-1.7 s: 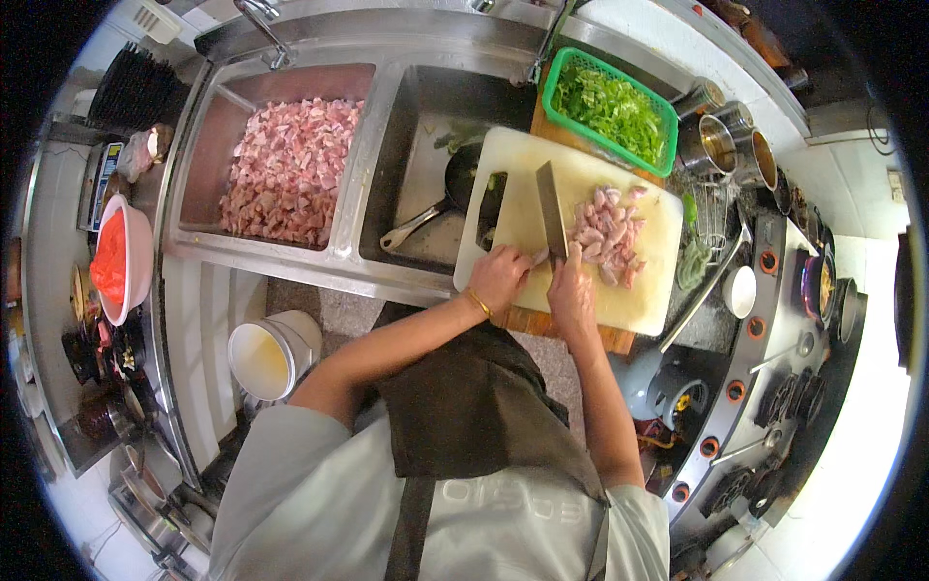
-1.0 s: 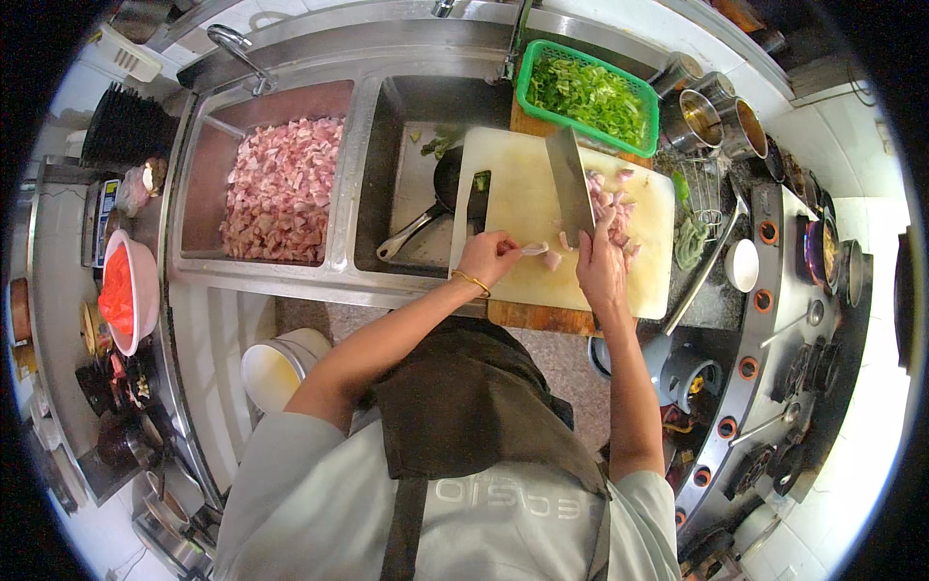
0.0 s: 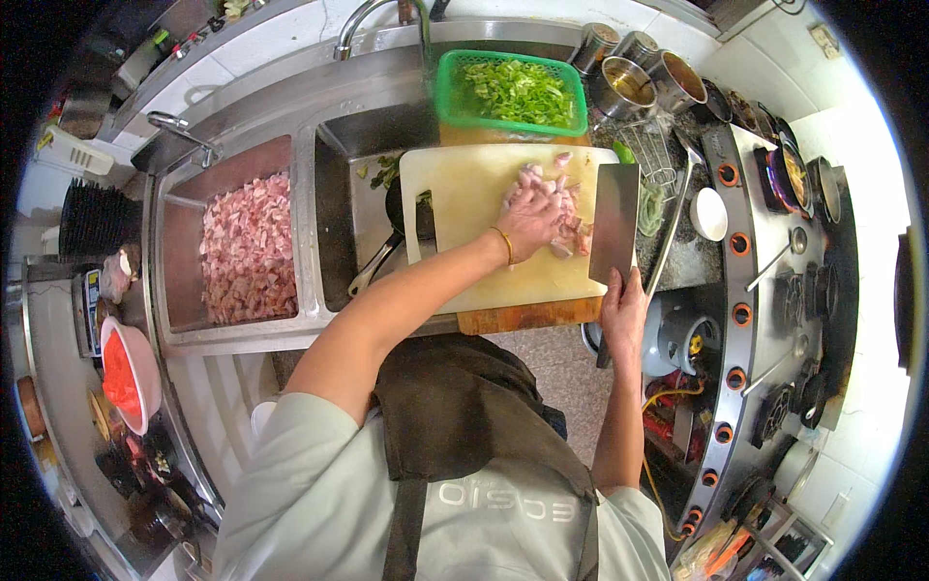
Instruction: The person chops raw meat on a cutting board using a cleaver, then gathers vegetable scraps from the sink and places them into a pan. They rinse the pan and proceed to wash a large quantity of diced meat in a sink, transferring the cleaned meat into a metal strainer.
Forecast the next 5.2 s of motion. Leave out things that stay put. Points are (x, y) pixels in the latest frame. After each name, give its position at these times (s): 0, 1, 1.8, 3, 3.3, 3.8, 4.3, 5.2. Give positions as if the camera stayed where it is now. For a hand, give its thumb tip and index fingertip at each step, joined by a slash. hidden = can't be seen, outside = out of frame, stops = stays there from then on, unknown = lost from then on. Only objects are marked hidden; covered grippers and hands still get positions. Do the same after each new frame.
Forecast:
steel cleaver: (614, 225) (585, 219) (536, 224) (488, 213) (478, 222) (506, 206) (476, 229) (507, 213)
piece of raw meat: hidden hidden (488, 260) (485, 259) (480, 263) (474, 267) (471, 261) (465, 254)
left hand: (541, 233)/(549, 222) (517, 201)/(511, 188) (486, 257)/(466, 250) (470, 271)/(479, 261) (467, 273)/(473, 266) (464, 278)/(472, 266) (465, 272)/(463, 263) (456, 254)/(453, 254)
right hand: (613, 271)/(623, 268) (594, 266)/(599, 275) (558, 270)/(565, 267) (511, 266)/(522, 263) (501, 267)/(511, 261) (523, 242)/(534, 240) (506, 273)/(512, 239) (525, 246)/(535, 248)

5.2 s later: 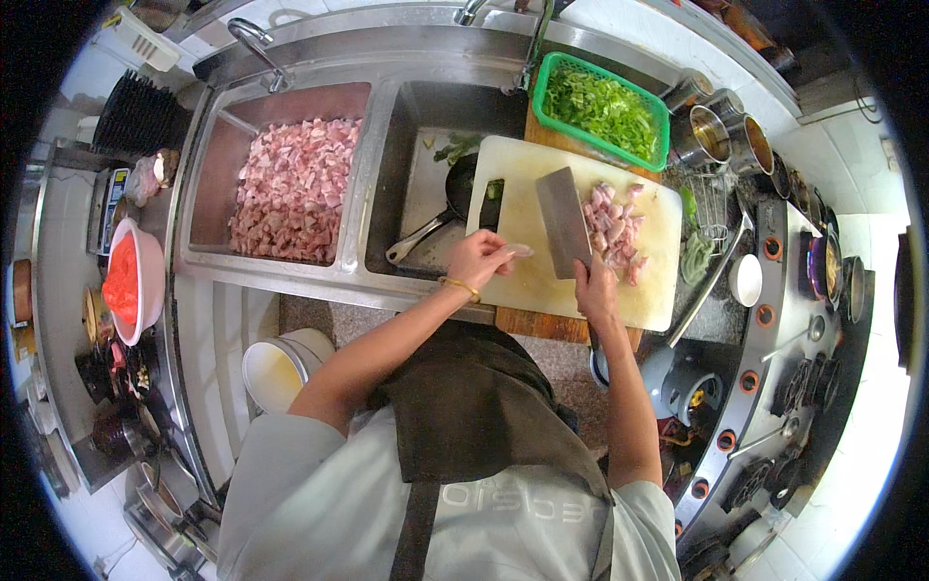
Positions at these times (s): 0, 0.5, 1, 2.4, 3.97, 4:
steel cleaver: (563, 222) (680, 255) (630, 264) (613, 243) (653, 234) (653, 234)
small pile of chopped meat: (615, 231) (615, 231) (602, 244) (596, 249) (590, 239) (590, 239)
piece of raw meat: (518, 251) (544, 243) hidden hidden hidden hidden
green pepper: (688, 203) (688, 203) (688, 203) (688, 203) (668, 164) (668, 161)
left hand: (510, 249)/(507, 248) (531, 227)/(540, 212) (596, 224)/(606, 221) (586, 249)/(585, 209) (459, 256)/(468, 232) (456, 258)/(464, 234)
right hand: (577, 260)/(585, 265) (665, 295)/(668, 298) (612, 317)/(621, 309) (602, 303)/(612, 288) (667, 176)/(673, 156) (665, 172)/(669, 152)

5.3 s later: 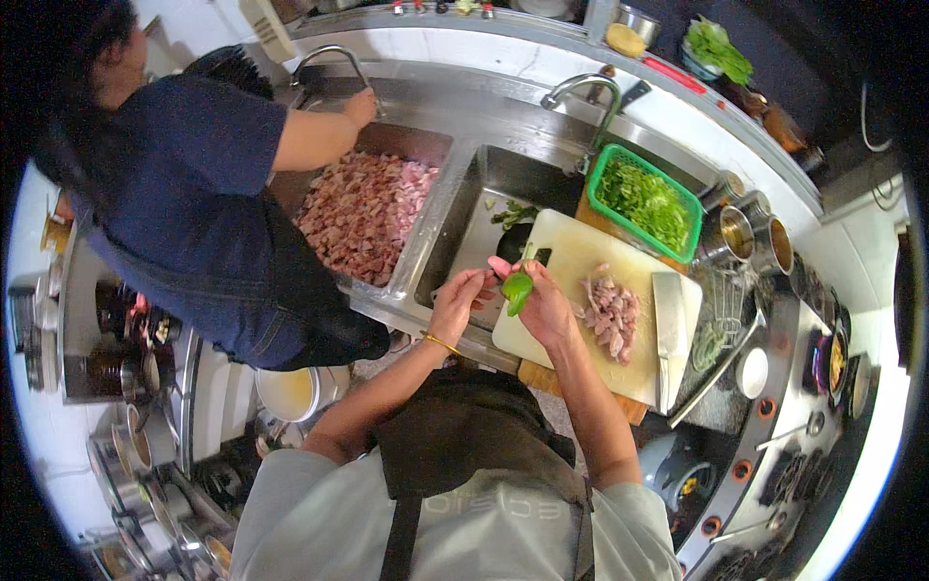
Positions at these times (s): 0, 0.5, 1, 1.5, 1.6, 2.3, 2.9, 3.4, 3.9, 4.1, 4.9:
white cutting board: (598, 308) (598, 308) (598, 308) (598, 308) (598, 308) (603, 307) (618, 308) (606, 299) stops
green pepper: (517, 290) (486, 277) (475, 286) (415, 386) (384, 427) hidden hidden hidden hidden hidden hidden
black pan with steel handle: (515, 245) (515, 245) (515, 245) (515, 245) (515, 245) (515, 245) (515, 245) (526, 258) (510, 232) (505, 228) (405, 154)
left hand: (480, 275)/(491, 274) (474, 275)/(483, 260) (460, 295)/(466, 264) (405, 381)/(415, 371) (378, 431)/(384, 422) (442, 366)/(446, 363) (535, 304)/(536, 292) (479, 301)/(473, 291) (504, 291)/(499, 298) (472, 296)/(467, 277) (380, 255)/(391, 252)
right hand: (530, 262)/(515, 269) (521, 241)/(503, 244) (496, 294)/(493, 281) (526, 315)/(518, 302) (541, 318)/(534, 306) (502, 343)/(501, 323) (518, 365)/(513, 337) (565, 325)/(562, 303) (564, 315)/(566, 295) (550, 315)/(551, 296) (506, 283)/(514, 283)

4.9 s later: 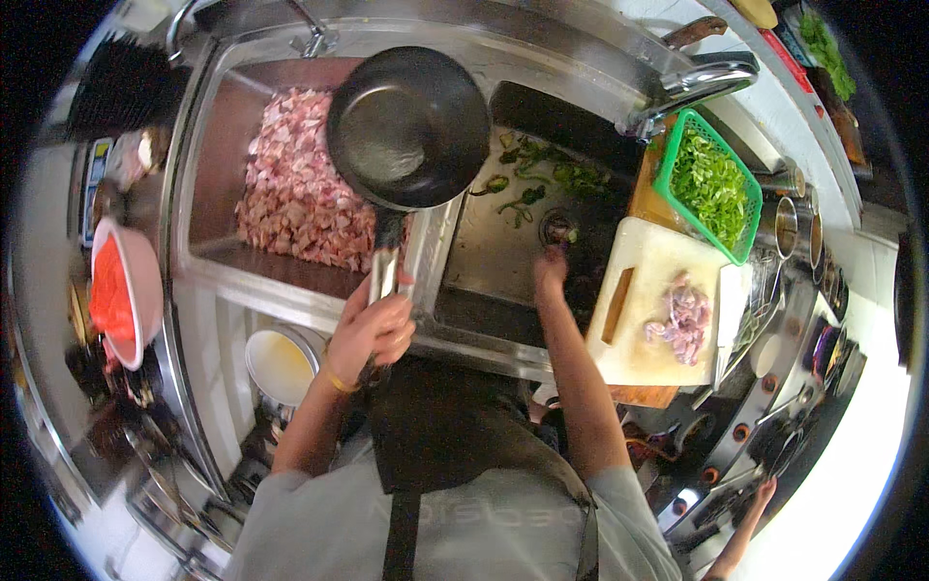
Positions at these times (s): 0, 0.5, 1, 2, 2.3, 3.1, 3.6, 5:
black pan with steel handle: (408, 129) (342, 138) (336, 142) (328, 162) (332, 165) (354, 158) (339, 169) (370, 167)
left hand: (394, 295)/(406, 281) (305, 287)/(315, 269) (307, 281)/(315, 264) (299, 294)/(306, 276) (300, 294)/(308, 279) (309, 294)/(320, 280) (300, 307)/(306, 289) (305, 311)/(314, 289)
right hand: (530, 248)/(536, 243) (543, 257)/(561, 241) (592, 267)/(607, 267) (617, 268)/(631, 273) (594, 287)/(605, 291) (544, 222)/(556, 226) (470, 190)/(485, 174) (543, 249)/(552, 245)

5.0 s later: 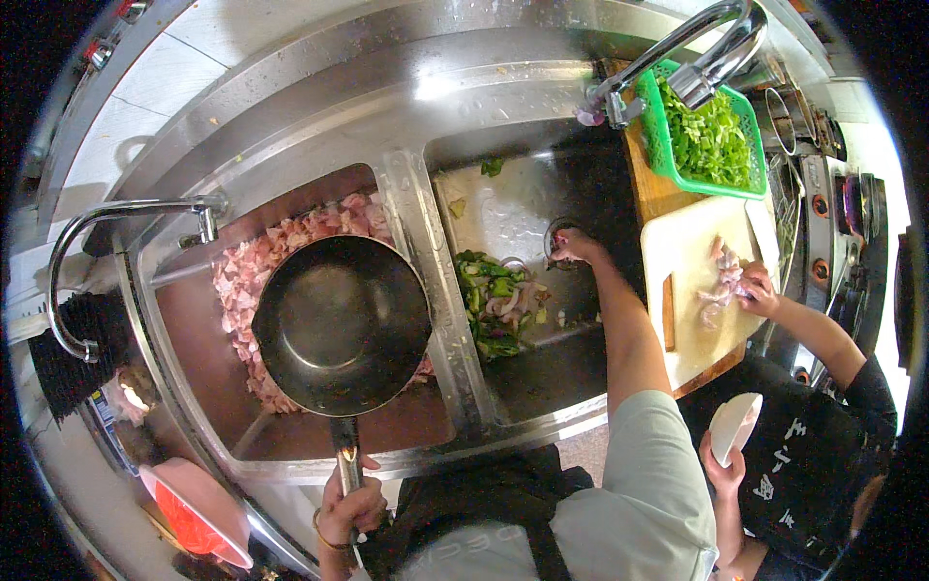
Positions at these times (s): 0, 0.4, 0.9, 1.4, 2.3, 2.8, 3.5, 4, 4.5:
black pan with steel handle: (343, 325) (372, 309) (379, 306) (378, 308) (375, 307) (382, 304) (379, 300) (405, 289) (442, 292)
green vegetable scraps: (491, 301) (491, 301) (491, 301) (491, 301) (499, 309) (503, 312) (499, 345) (672, 421) (717, 505)
left hand: (373, 492)/(367, 462) (376, 486)/(378, 457) (374, 484)/(382, 455) (367, 483)/(373, 454) (375, 486)/(384, 458) (378, 483)/(387, 456) (386, 478)/(392, 453) (405, 472)/(407, 448) (415, 466)/(427, 444)
right hand: (552, 257)/(557, 248) (526, 252)/(525, 240) (503, 172)/(514, 165) (547, 253)/(554, 244) (508, 271)/(521, 258) (583, 276)/(598, 281) (461, 313)/(458, 313) (551, 329)/(537, 305) (439, 335)/(448, 297)

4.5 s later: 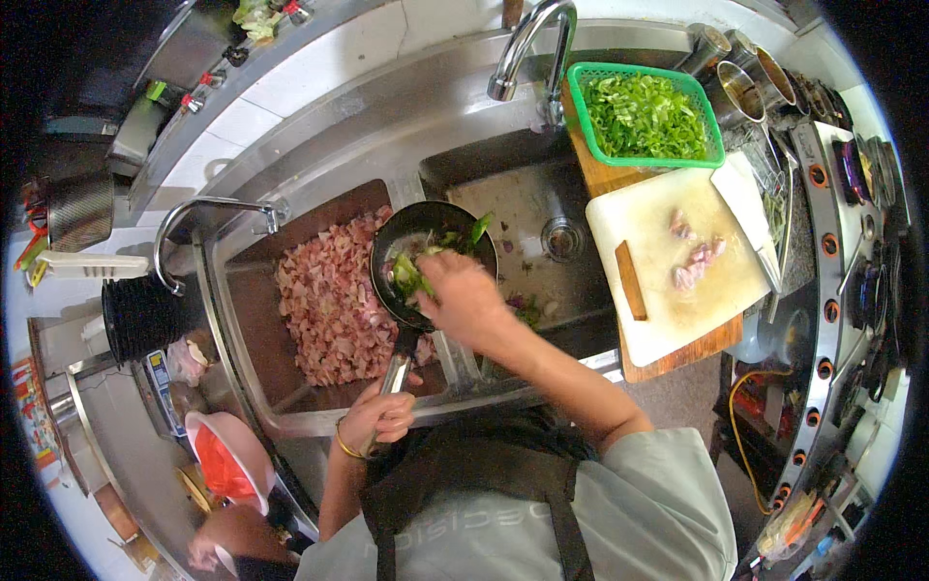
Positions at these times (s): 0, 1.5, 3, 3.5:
black pan with steel handle: (433, 264) (425, 281) (432, 270) (426, 281)
green vegetable scraps: (428, 264) (426, 257) (409, 289) (427, 264)
right hand: (425, 292)/(431, 264) (545, 300)/(548, 298) (452, 225)/(458, 207) (490, 296)/(486, 276)

